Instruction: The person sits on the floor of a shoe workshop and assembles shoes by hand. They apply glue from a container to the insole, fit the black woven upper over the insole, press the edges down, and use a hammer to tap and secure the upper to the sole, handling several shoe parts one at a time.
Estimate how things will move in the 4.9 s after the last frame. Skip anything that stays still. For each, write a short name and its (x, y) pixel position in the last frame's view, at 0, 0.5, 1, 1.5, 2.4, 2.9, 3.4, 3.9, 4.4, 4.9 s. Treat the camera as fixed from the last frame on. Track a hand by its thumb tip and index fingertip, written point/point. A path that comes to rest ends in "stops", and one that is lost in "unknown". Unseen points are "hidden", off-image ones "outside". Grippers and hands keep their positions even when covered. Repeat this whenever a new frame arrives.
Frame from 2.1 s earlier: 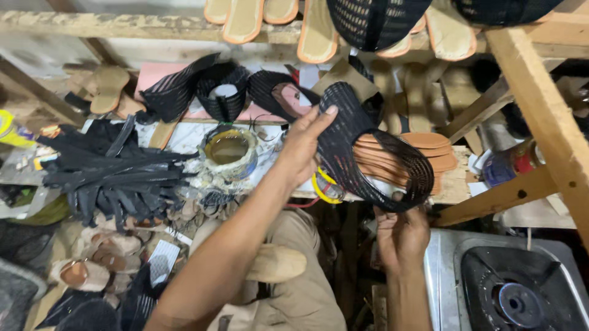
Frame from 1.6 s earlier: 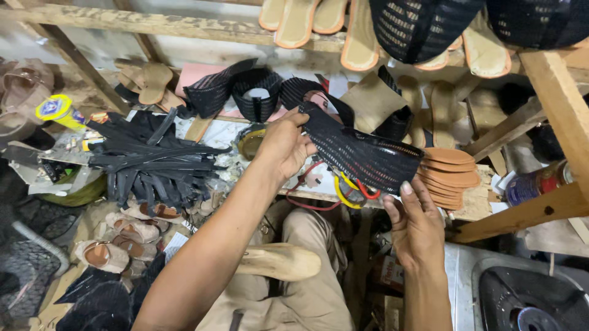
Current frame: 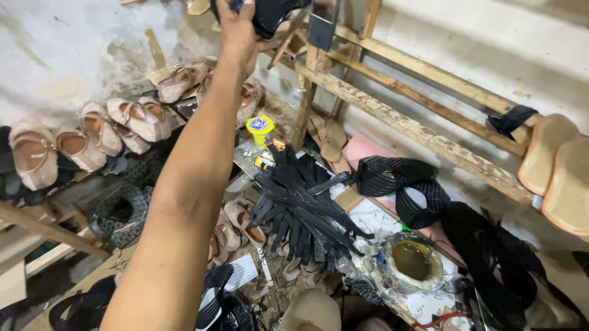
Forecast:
black woven shoe upper: (271, 15) (286, 17) (319, 90) (351, 236) (380, 72) hidden hidden hidden hidden hidden
black woven shoe upper: hidden hidden hidden hidden hidden outside outside outside (167, 323) (136, 319)
left hand: outside (285, 49)/(286, 26) (272, 165)/(280, 164) (256, 276)/(240, 270) (363, 80)/(346, 35) outside outside outside outside outside

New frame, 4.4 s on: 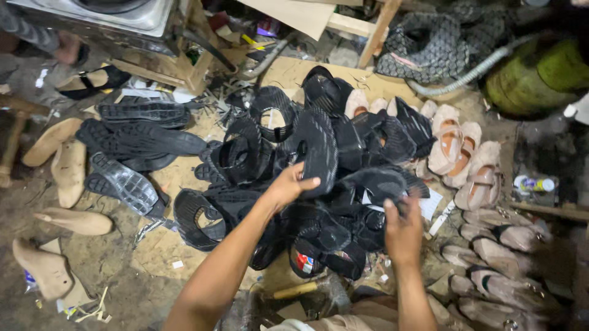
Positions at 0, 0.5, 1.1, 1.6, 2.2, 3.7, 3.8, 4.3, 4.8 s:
black woven shoe upper: (313, 149) (283, 160) (302, 144) (364, 185) stops
black woven shoe upper: (379, 186) (371, 158) (418, 205) (396, 202) (376, 222) (367, 193) stops
black woven shoe upper: hidden hidden hidden (252, 227) (252, 227) (334, 234) (347, 243) (399, 256) outside
left hand: (322, 180)/(324, 163) (273, 173)/(280, 163) (303, 167)/(295, 142) (348, 188)/(360, 183) (331, 196)/(341, 176) (293, 216)/(303, 217) (296, 213)/(306, 208) (328, 203)/(343, 191) outside/(504, 283)
right hand: (385, 200)/(400, 186) (403, 197)/(397, 194) (462, 213)/(455, 209) (426, 215)/(411, 208) (404, 237)/(390, 220) (408, 232)/(376, 217) (410, 236)/(392, 223) (448, 268)/(443, 254) outside

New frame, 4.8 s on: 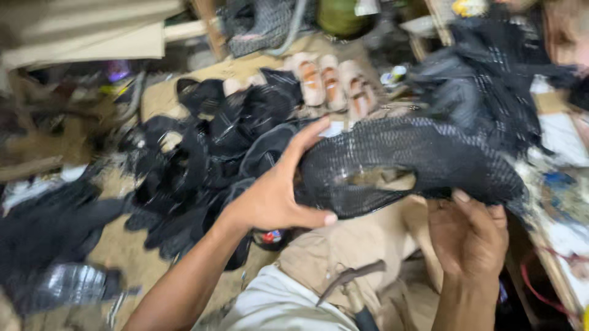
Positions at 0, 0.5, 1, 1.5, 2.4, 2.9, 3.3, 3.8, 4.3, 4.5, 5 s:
black woven shoe upper: (405, 167) outside (500, 297) (486, 302) (467, 293) (428, 194) (426, 196) (432, 210) (428, 209) (425, 206) (426, 198)
wooden shoe last with insole: (421, 230) (421, 230) (421, 230) (421, 230) (453, 280) (396, 181) (408, 194) (416, 210) (407, 209) (400, 203) (398, 190)
left hand: (325, 216)/(320, 130) (454, 210)/(472, 149) (432, 252)/(439, 209) (437, 260)/(444, 223) (427, 253)/(440, 233) (359, 171)/(361, 145) (350, 148)/(360, 157) (361, 161)/(366, 165) (356, 160)/(363, 164) (351, 155)/(358, 160) (349, 152)/(358, 158)
right hand: (456, 201)/(468, 181) outside outside/(484, 318) outside outside (468, 231)/(463, 226) (466, 237)/(462, 232) (472, 254)/(465, 249) (466, 250)/(459, 250) (463, 249)/(457, 247) (461, 244)/(455, 240)

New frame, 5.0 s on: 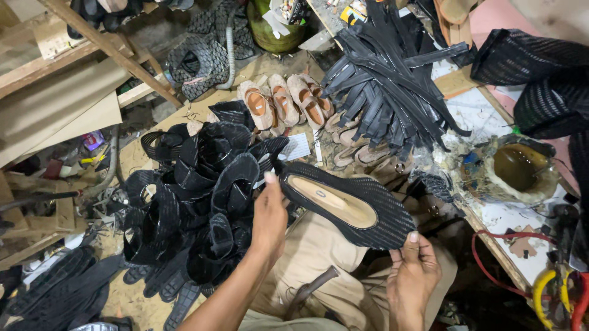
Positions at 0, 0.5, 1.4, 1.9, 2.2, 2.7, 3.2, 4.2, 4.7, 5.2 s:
black woven shoe upper: (350, 207) (345, 203) (424, 242) (406, 210) (423, 194) (413, 179) (381, 192) (342, 181) (354, 186) (379, 210)
wooden shoe last with insole: (333, 201) (333, 196) (450, 302) (417, 217) (425, 210) (411, 187) (388, 208) (332, 209) (355, 230) (382, 261)
metal lasting pincers: (563, 230) (563, 230) (563, 230) (563, 222) (563, 217) outside (434, 199) (372, 181) (377, 218) (388, 232)
left hand: (273, 178)/(291, 178) (295, 176)/(291, 169) (387, 270)/(389, 225) (394, 192)/(398, 166) (425, 171)/(434, 136) (413, 147)/(419, 105) (386, 181)/(409, 134) (349, 186)/(373, 143) (356, 192)/(364, 167) (376, 218)/(389, 189)
right hand: (414, 237)/(409, 233) (407, 235)/(405, 233) (459, 273)/(472, 260) (520, 229)/(533, 211) (557, 239)/(566, 239) outside (431, 218)/(408, 205) (364, 199)/(372, 196) (371, 237)/(368, 229) (381, 251)/(391, 238)

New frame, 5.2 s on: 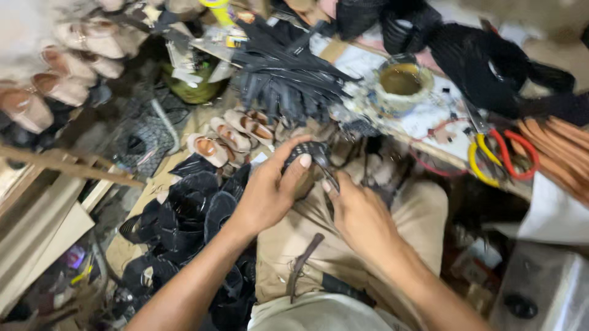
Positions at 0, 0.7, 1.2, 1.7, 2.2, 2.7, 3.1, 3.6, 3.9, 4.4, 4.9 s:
black woven shoe upper: (308, 158) (276, 155) (273, 142) (330, 145) (326, 150) (342, 141) (354, 141) (356, 148) (343, 150) (309, 150) (339, 166)
wooden shoe last with insole: (306, 179) (281, 163) (269, 147) (326, 152) (321, 154) (336, 144) (348, 143) (351, 154) (340, 158) (306, 154) (333, 167)
cobbler's hammer with black grip: (318, 274) (318, 274) (318, 274) (318, 274) (318, 274) (322, 280) (397, 259) (552, 283) (415, 200) (460, 148) (467, 128)
metal lasting pincers: (327, 173) (442, 111) (450, 108) stops
left hand: (307, 164)/(308, 140) (268, 134)/(259, 124) (243, 103)/(242, 100) (330, 122)/(322, 98) (324, 124)/(321, 110) (337, 106)/(335, 97) (348, 105)/(345, 96) (361, 129)/(354, 111) (349, 135)/(339, 111) (303, 127)/(295, 114) (312, 128)/(311, 119)
right hand: (332, 190)/(336, 178) (438, 125)/(468, 98) (410, 233)/(415, 228) (406, 277)/(414, 271) (408, 279)/(420, 271) (325, 310)/(335, 274) (387, 272)/(389, 260) (455, 230)/(449, 195) (375, 177)/(381, 153) (441, 158)/(453, 146) (457, 153)/(469, 156)

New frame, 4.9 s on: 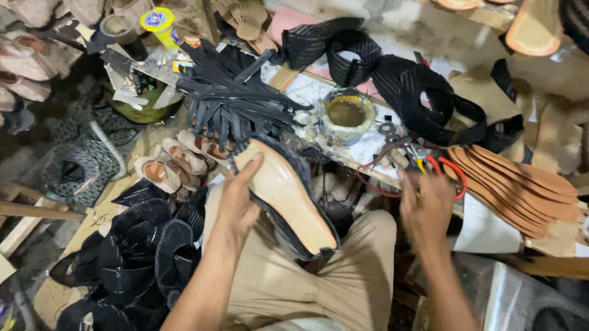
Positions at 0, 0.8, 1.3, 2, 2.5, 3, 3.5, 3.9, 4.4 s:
black woven shoe upper: (290, 195) (344, 209) (316, 196) (291, 186) (302, 193) (309, 202) (333, 173) (302, 252) (276, 250)
wooden shoe last with insole: (283, 196) (338, 209) (323, 219) (298, 186) (295, 179) (296, 174) (327, 195) (303, 254) (272, 253)
left hand: (260, 158)/(260, 148) (324, 168)/(320, 140) (308, 186)/(306, 168) (263, 160)/(276, 158) (265, 164)/(284, 163) (267, 170)/(288, 169) (277, 200)/(313, 242) (277, 270)/(275, 287) (275, 207)/(274, 186)
right hand: (397, 179)/(407, 181) (377, 234)/(360, 221) (354, 247)/(371, 214) (316, 228)/(348, 191) (325, 231)/(360, 204) (352, 224)/(370, 183) (330, 204)/(366, 158) (306, 227)/(323, 205) (278, 228)/(300, 196)

